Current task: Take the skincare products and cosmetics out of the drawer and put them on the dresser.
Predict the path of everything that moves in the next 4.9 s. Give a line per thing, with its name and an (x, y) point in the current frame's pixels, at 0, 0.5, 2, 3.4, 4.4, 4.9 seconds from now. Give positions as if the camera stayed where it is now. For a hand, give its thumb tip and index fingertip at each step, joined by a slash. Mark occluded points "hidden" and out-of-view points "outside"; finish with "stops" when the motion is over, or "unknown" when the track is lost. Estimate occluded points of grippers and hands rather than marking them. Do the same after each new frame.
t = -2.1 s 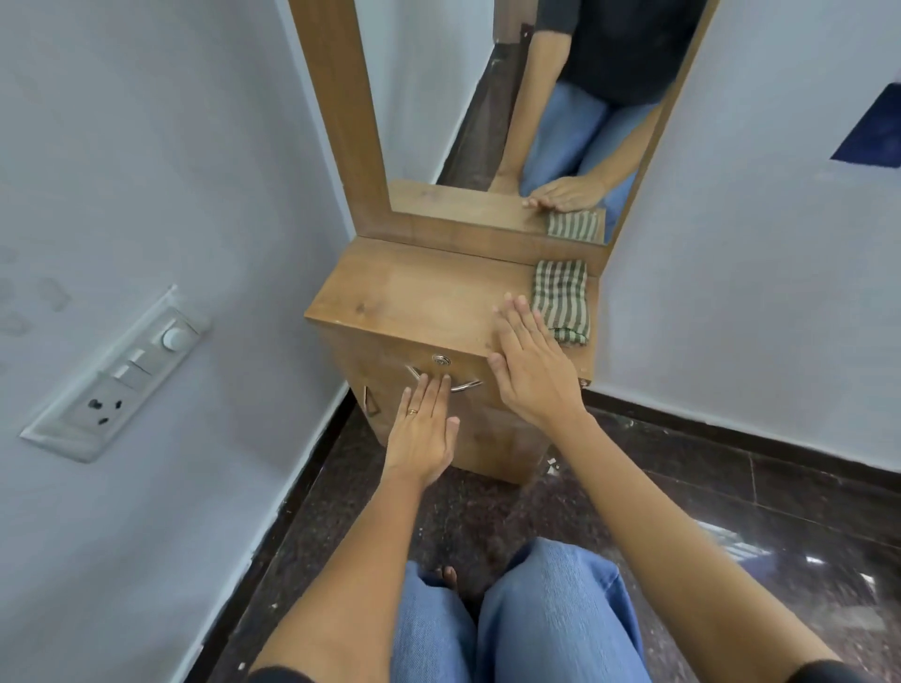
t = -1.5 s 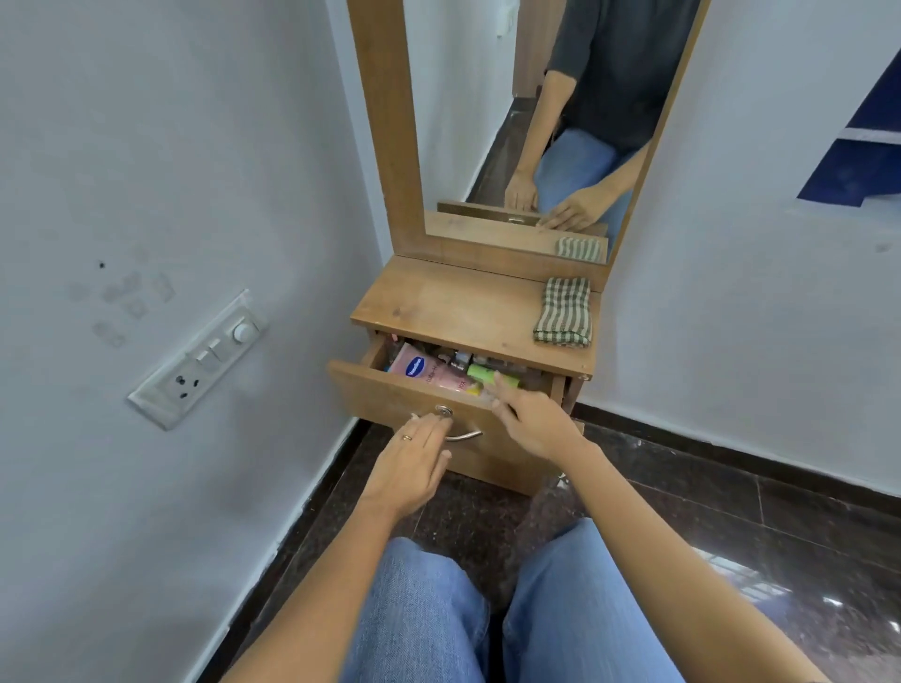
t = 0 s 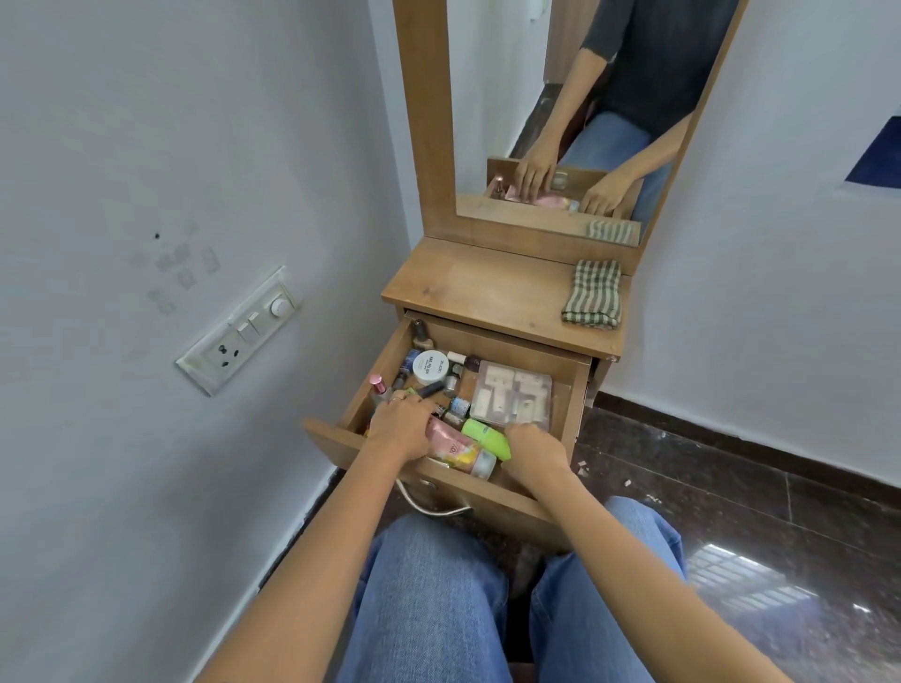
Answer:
pink Vaseline lotion tube: (450, 444) (452, 441) (436, 277) (431, 193) stops
lime green cylindrical stick: (487, 438) (511, 424) (518, 314) (459, 228) stops
left hand: (432, 435)/(433, 402) (425, 443)/(432, 417) (445, 287)/(431, 263) (439, 238)/(428, 223) (438, 236)/(430, 218) (429, 254)/(403, 240)
right hand: (515, 454)/(511, 436) (502, 426)/(514, 411) (509, 331)/(527, 310) (455, 253)/(468, 244) (458, 250)/(469, 245) (469, 267)/(479, 255)

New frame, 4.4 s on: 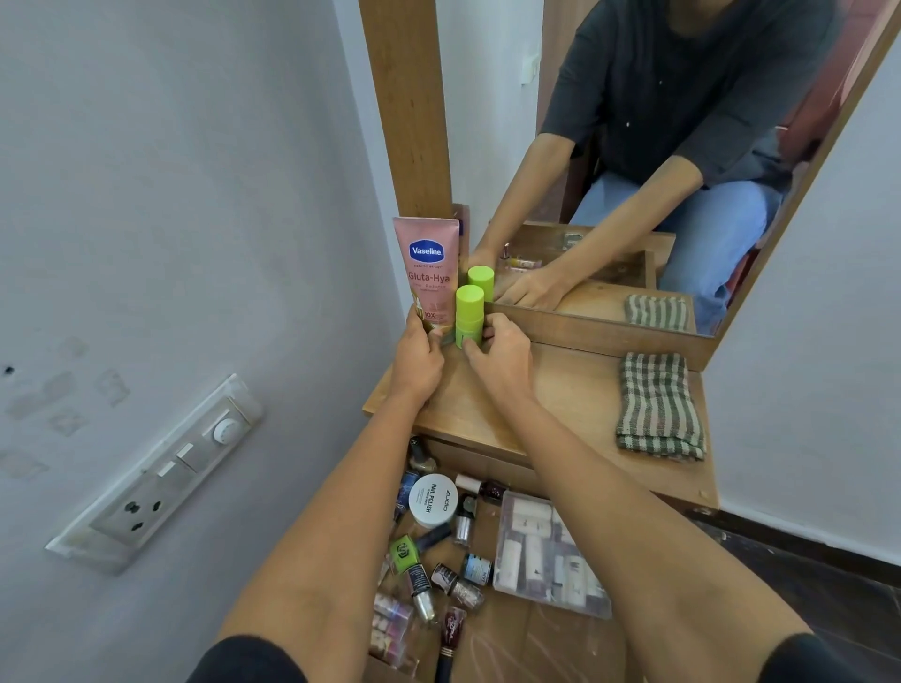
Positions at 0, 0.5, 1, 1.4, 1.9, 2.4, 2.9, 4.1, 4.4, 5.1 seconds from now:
green nail polish with black cap: (411, 549) (411, 549) (411, 549) (411, 549) (417, 521) (424, 487) (445, 360) (454, 341) stops
grey nail polish with silver cap: (465, 521) (465, 521) (465, 521) (465, 521) (459, 524) (502, 427) (502, 354) (491, 325) stops
left hand: (438, 325)/(427, 301) (426, 352)/(392, 332) (409, 452)/(410, 429) (409, 503)/(425, 475) (415, 531)/(418, 516) (419, 468)/(416, 467) (442, 352)/(434, 340) (430, 355)/(418, 344) (433, 440)/(436, 446) (437, 582)/(449, 557)
right hand: (464, 340)/(477, 333) (481, 366)/(492, 349) (467, 513)/(455, 492) (482, 527)/(462, 499) (474, 527)/(461, 500) (477, 438)/(493, 428) (492, 370)/(499, 361) (507, 352)/(505, 345) (487, 433)/(484, 425) (510, 565)/(488, 535)

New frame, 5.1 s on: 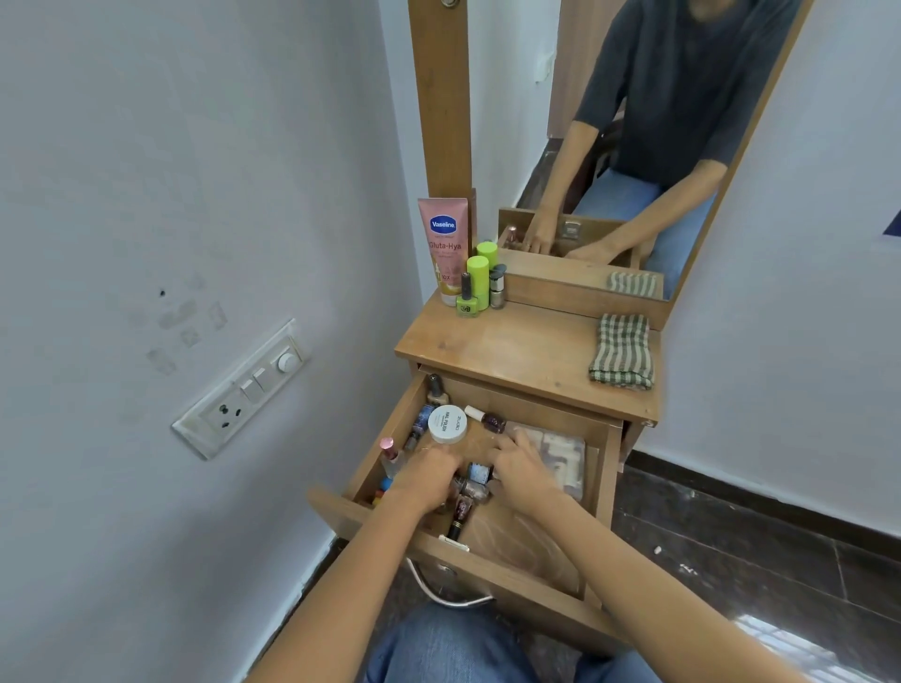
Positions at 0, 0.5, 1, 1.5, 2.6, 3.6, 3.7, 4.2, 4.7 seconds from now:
glitter nail polish with black cap: (472, 490) (449, 434) (446, 340) (452, 312) (450, 298) stops
light blue nail polish with black cap: (480, 473) (473, 458) (502, 341) (490, 320) (484, 305) stops
nail polish with metallic gold cap: (437, 488) (437, 488) (437, 488) (437, 488) (437, 488) (439, 493) (439, 492) (447, 344) (453, 319)
dark red nail polish with black cap: (460, 515) (460, 515) (460, 515) (460, 515) (460, 515) (466, 509) (477, 488) (522, 327) (489, 326)
left hand: (448, 477)/(457, 463) (446, 432)/(448, 420) (450, 346)/(449, 329) (454, 318)/(454, 298) (447, 315)/(430, 307) (424, 461)/(436, 462) (423, 463)/(437, 460) (438, 351)/(442, 345) (452, 325)/(447, 317)
right hand: (504, 471)/(488, 451) (476, 466)/(472, 456) (505, 346)/(509, 344) (487, 325)/(490, 318) (496, 318)/(498, 307) (481, 498)/(469, 490) (489, 490)/(481, 481) (509, 335)/(520, 332) (488, 340)/(489, 326)

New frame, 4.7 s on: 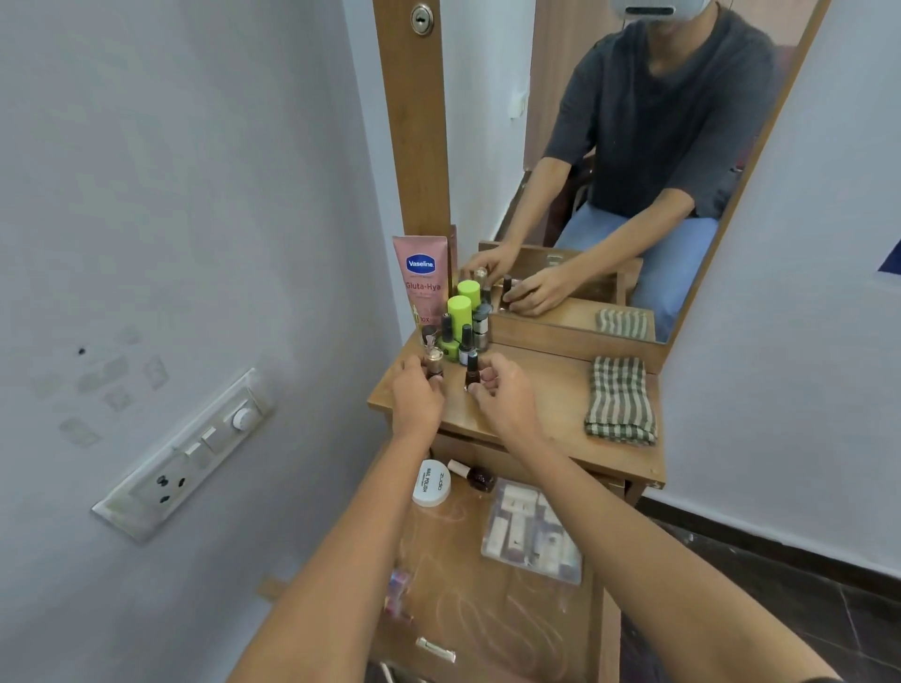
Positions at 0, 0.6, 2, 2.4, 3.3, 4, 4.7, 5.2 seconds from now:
dark red nail polish with black cap: (473, 373) (453, 356) stops
dark nail polish with white cap: (473, 475) (473, 475) (467, 478) (467, 473) (483, 380) (487, 345) stops
dark blue nail polish bottle: hidden hidden (404, 473) (404, 473) (396, 368) (417, 353) (418, 345) (415, 340)
left hand: (432, 373)/(427, 363) (438, 366)/(418, 339) (384, 500)/(397, 486) (390, 502)/(396, 486) (393, 367)/(394, 367) (417, 364)/(413, 355) (409, 351)/(416, 348) (383, 398)/(382, 384)
right hand: (472, 389)/(474, 373) (456, 369)/(464, 362) (488, 482)/(485, 471) (478, 482)/(488, 467) (479, 396)/(486, 386) (493, 364)/(490, 351) (495, 356)/(488, 345) (475, 417)/(472, 408)

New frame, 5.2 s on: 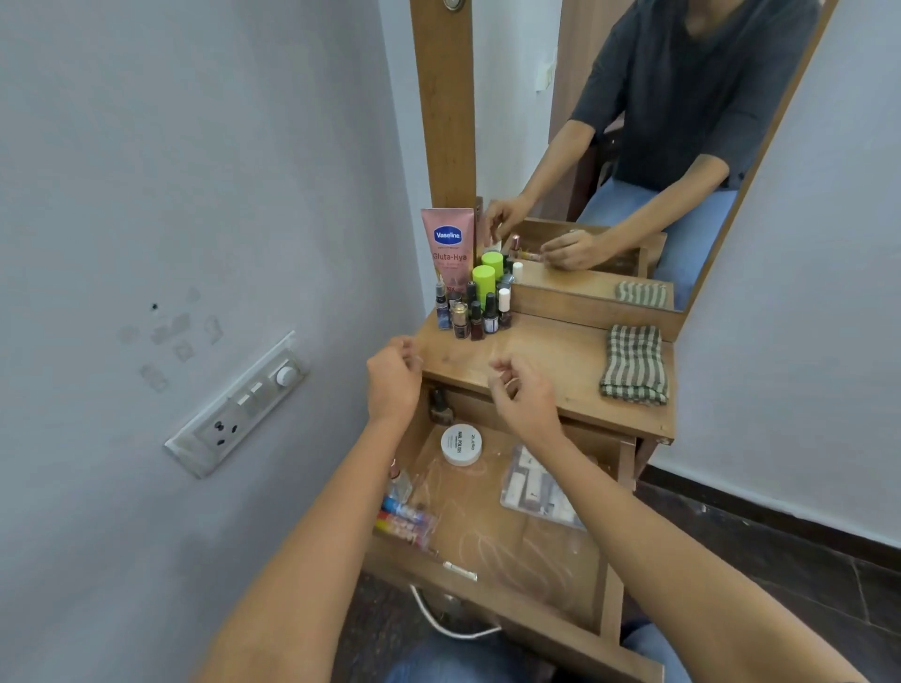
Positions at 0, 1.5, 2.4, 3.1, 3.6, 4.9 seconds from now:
clear perfume bottle with pink cap: (398, 482) (405, 436) (440, 327) (439, 314) stops
lip balm with blue base: (404, 511) (458, 465) (482, 332) (455, 319) stops
left hand: (412, 358)/(411, 345) (413, 432)/(401, 414) (446, 340)/(435, 316) (429, 332)/(434, 313) (432, 333)/(438, 320) (396, 483)/(404, 490)
right hand: (496, 376)/(493, 367) (470, 463)/(473, 458) (479, 350)/(482, 336) (455, 340)/(460, 332) (455, 339)/(462, 335) (415, 537)/(425, 536)

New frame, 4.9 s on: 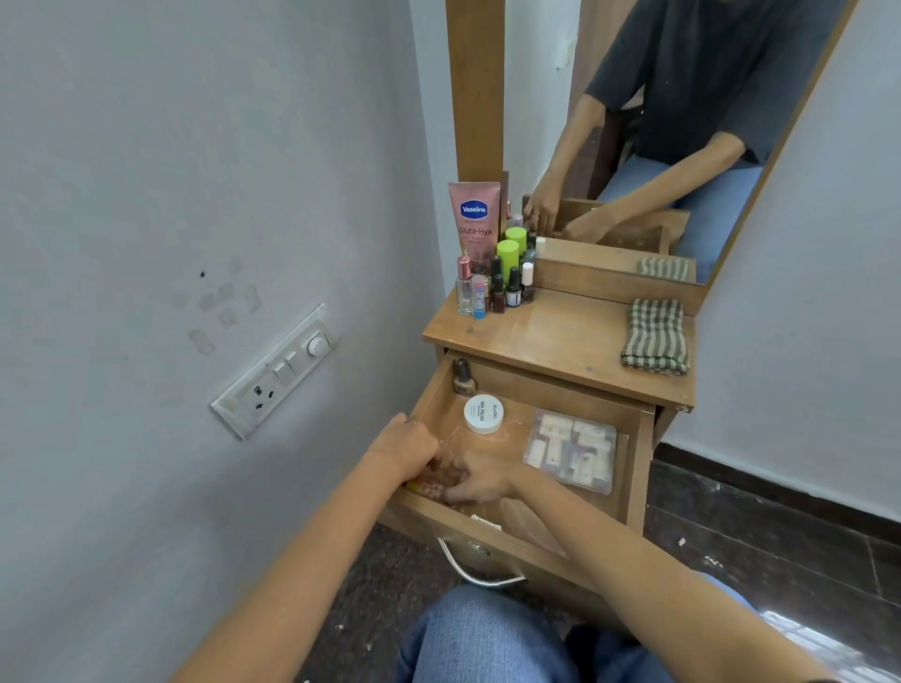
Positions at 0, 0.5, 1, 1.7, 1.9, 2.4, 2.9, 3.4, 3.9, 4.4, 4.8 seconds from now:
lip balm with red base: (435, 479) (444, 477) (437, 472) (464, 327) (467, 324) (468, 305) stops
lip balm with yellow base: (427, 490) (435, 491) (437, 488) (510, 315) (502, 327) (498, 306) (493, 297) stops
slim brown lip gloss tube: hidden hidden hidden (444, 500) (444, 500) (444, 500) (444, 500) (444, 500) (444, 500) (445, 501) (456, 473)
left hand: (423, 447)/(430, 454) (420, 459)/(430, 454) (419, 453)/(437, 465) (465, 341)/(464, 333) (467, 335)/(466, 323) (467, 319)/(467, 311) (469, 318)/(466, 312) (467, 322)/(453, 312) (439, 449)/(448, 446) (430, 439)/(445, 438) (438, 429)/(450, 421)
right hand: (441, 496)/(450, 496) (455, 504)/(457, 491) (454, 493)/(464, 490) (514, 300)/(505, 287) (505, 319)/(498, 301) (493, 324)/(496, 308) (496, 315)/(498, 306) (499, 321)/(503, 312) (481, 476)/(475, 472) (446, 494)/(469, 499) (458, 477)/(471, 489)

